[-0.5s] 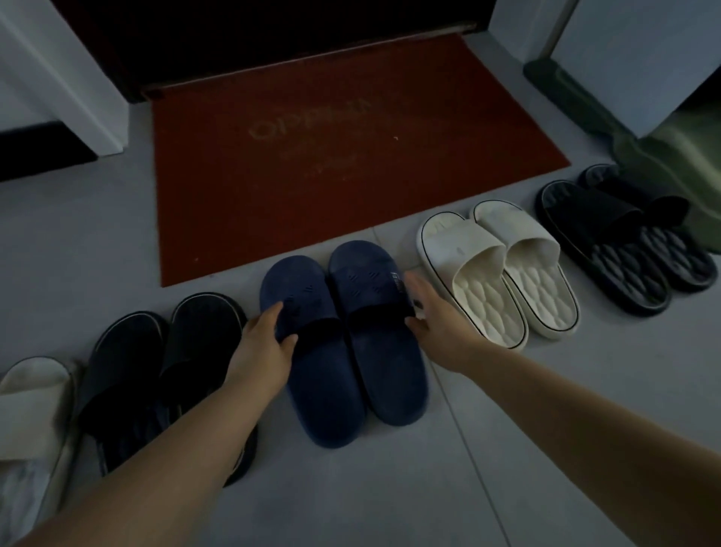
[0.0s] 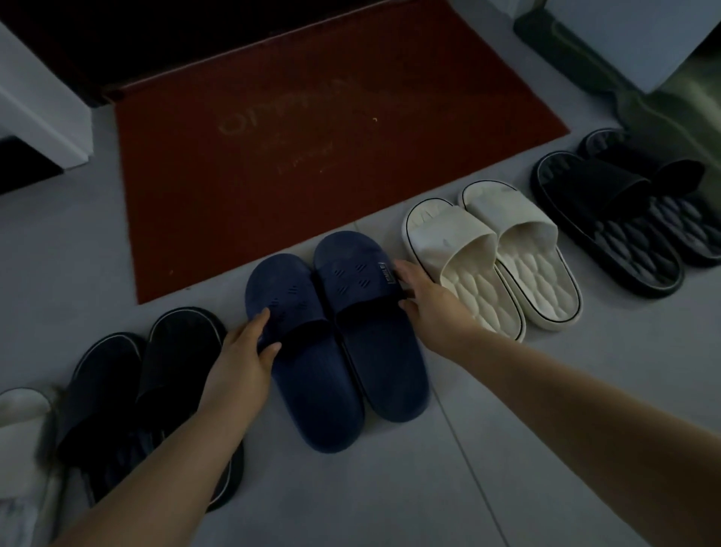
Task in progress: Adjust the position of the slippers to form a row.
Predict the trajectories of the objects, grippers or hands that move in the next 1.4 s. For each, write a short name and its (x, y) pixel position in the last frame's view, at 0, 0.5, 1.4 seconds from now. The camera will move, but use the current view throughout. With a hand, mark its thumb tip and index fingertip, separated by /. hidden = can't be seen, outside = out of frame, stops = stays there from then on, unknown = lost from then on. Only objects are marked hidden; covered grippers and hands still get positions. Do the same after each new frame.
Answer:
navy blue slipper: (304, 352) (316, 324) (316, 324)
navy blue slipper: (373, 326) (427, 296) (427, 296)
left hand: (276, 336)/(266, 299) (423, 277)/(415, 237) (469, 268)/(445, 232)
right hand: (405, 299)/(391, 260) (525, 248)/(546, 192) (546, 219)/(551, 199)

